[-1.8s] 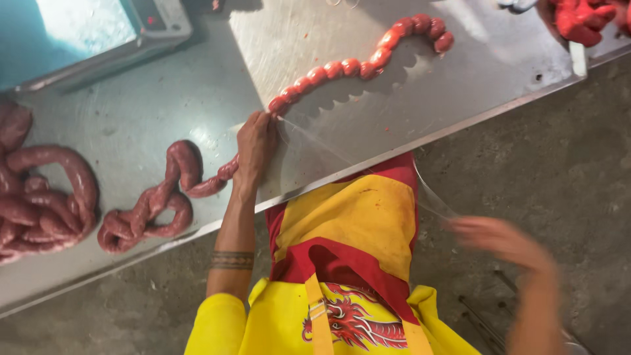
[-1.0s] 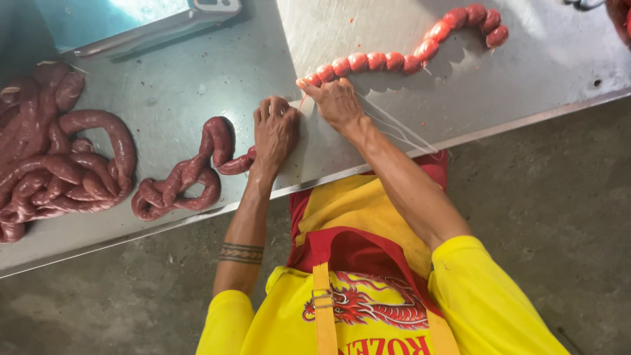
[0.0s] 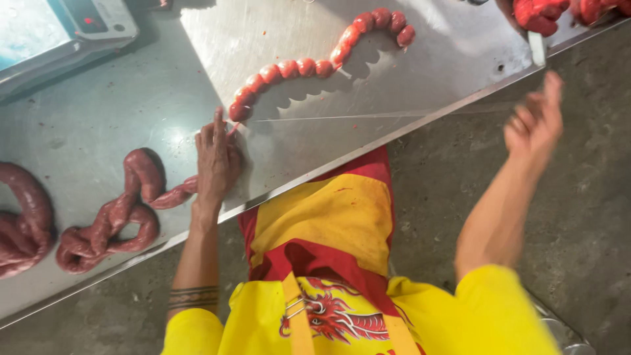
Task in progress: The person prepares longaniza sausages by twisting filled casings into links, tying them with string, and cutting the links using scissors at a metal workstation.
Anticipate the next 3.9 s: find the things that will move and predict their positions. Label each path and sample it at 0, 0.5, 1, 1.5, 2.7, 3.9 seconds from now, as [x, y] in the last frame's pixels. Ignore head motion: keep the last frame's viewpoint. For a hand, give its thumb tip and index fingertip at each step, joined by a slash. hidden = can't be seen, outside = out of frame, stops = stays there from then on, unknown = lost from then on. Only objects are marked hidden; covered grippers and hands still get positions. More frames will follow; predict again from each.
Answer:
long filled sausage casing: [133, 192] [136, 201] [138, 198] [143, 199] [147, 201] [153, 198]
white string: [385, 115] [371, 151] [334, 199] [425, 190] [328, 158] [328, 158]
left hand: [229, 152]/[231, 115] [244, 135]/[234, 126] [233, 125]/[229, 118] [217, 116]/[222, 104] [247, 166]/[240, 166] [254, 178]/[247, 175]
right hand: [534, 111]/[549, 89] [280, 207]/[261, 171] [452, 221]/[441, 208] [481, 221]/[472, 210] unknown

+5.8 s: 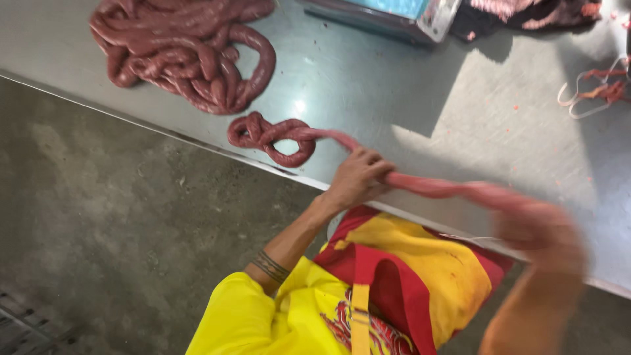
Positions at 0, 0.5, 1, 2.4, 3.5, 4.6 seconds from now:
long filled sausage casing: [340, 140] [407, 156] [446, 143] [393, 110] [383, 98] [401, 108]
white string: [468, 238] hidden hidden hidden hidden [449, 267]
left hand: [389, 190]/[390, 172] [582, 139]/[581, 114] [353, 154]/[344, 139] [473, 185]/[466, 168] [484, 153]/[483, 133] [468, 231]/[475, 237]
right hand: [520, 210]/[486, 203] outside [611, 229]/outside [470, 239]/[486, 229] [455, 197]/[472, 197] [456, 305]/[449, 295]

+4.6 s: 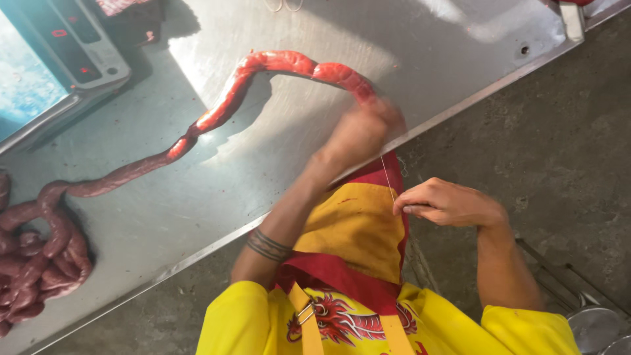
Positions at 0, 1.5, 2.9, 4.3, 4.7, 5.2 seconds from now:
white string: [387, 177] [375, 156] [321, 171] [372, 146] [359, 169] [327, 152]
left hand: [367, 138]/[378, 135] [319, 142]/[322, 141] [320, 182]/[325, 180] [323, 141]/[325, 142] [319, 158]/[311, 144] [329, 148]/[316, 135]
right hand: [412, 206]/[401, 204] [418, 179]/[409, 178] [345, 183]/[333, 175] [435, 152]/[421, 152] [406, 178]/[393, 172] [342, 177]/[335, 157]

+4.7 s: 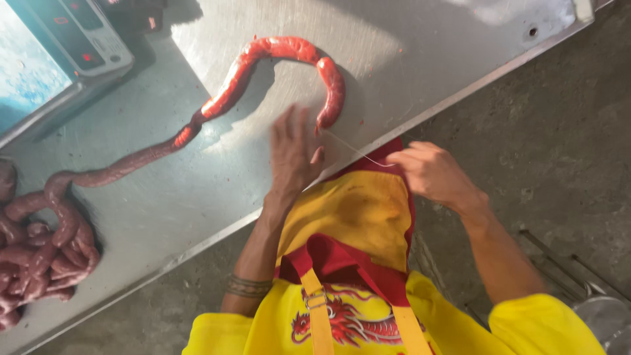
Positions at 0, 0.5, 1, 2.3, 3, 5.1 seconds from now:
long filled sausage casing: [202, 116] [199, 114] [196, 113] [209, 113] [201, 109] [264, 72]
white string: [360, 153] [325, 135] [362, 126] [350, 136] stops
left hand: [316, 143]/[308, 128] [326, 131]/[313, 118] [322, 133]/[323, 127] [325, 135]/[324, 132] [299, 134]/[300, 130] [319, 1]/outside
right hand: [407, 162]/[393, 156] [340, 162]/[333, 141] [410, 128]/[397, 123] unknown

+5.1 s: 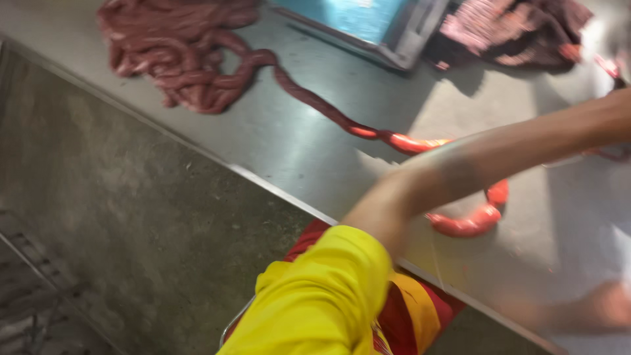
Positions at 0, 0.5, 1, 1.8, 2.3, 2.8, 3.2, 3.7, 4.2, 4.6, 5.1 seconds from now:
long filled sausage casing: [386, 137] [386, 137] [329, 97] [276, 132] [295, 128] [330, 126] [294, 175] [308, 172] [295, 164] [271, 163] [288, 172]
white string: [439, 264] [439, 264] [439, 264] [439, 264] [439, 264] [439, 264] [439, 264] [439, 264] [507, 220] [559, 197] [459, 215]
left hand: [474, 118]/[483, 96] [264, 105]/[249, 82] [416, 120]/[419, 82] [206, 135]/[208, 148] [478, 173]/[515, 153] [337, 135]/[322, 136] [351, 163]/[352, 149] [466, 159]/[489, 126] [473, 128]/[495, 106] [444, 140]/[492, 95] [459, 125]/[470, 110]

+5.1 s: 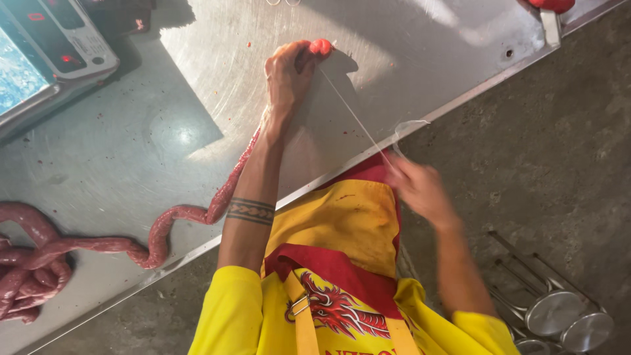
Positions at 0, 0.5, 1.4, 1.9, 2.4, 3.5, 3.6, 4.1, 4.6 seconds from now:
long filled sausage casing: [219, 205] [192, 212] [215, 212] [193, 212] [215, 208] [220, 212] [216, 213] [212, 224] [212, 196]
white string: [365, 128] [381, 152] [379, 125] [378, 159] [355, 98] [308, 101] [314, 95] [317, 188] [317, 188]
left hand: [312, 61]/[309, 43] [314, 81]/[324, 73] [286, 67]/[282, 53] [282, 90]/[304, 71] [287, 99]/[267, 55] [282, 96]/[272, 89] [274, 98]/[270, 89] [293, 115]/[276, 68] [195, 229]/[186, 238]
right hand: [392, 169]/[394, 142] [432, 224]/[427, 226] [291, 146]/[286, 85] [473, 213]/[464, 210] [394, 75]/[419, 49] [328, 46]/[335, 58] [345, 46]/[349, 57] [546, 216]/[542, 197] [283, 101]/[290, 54]

